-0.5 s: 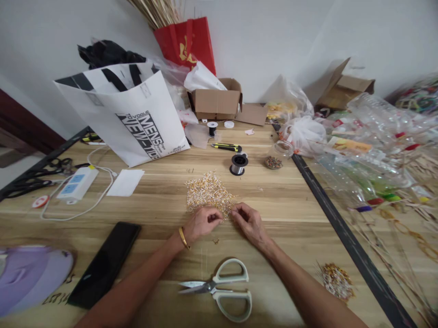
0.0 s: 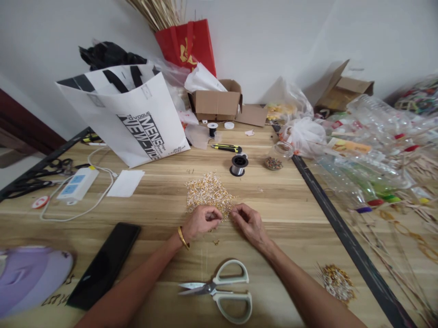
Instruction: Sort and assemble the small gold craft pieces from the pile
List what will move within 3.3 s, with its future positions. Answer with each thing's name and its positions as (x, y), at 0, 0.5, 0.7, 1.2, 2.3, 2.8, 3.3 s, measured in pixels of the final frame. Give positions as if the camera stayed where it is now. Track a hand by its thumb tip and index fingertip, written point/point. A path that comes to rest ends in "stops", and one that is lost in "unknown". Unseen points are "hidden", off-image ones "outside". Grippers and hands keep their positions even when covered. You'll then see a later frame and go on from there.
thin clear thread with small gold beads: (225, 218) (225, 217) (225, 218) (226, 219) (225, 227) stops
left hand: (221, 223)/(222, 221) (219, 223)/(223, 221) (220, 223)/(222, 222) (221, 224)/(222, 224) (223, 231)/(224, 234) stops

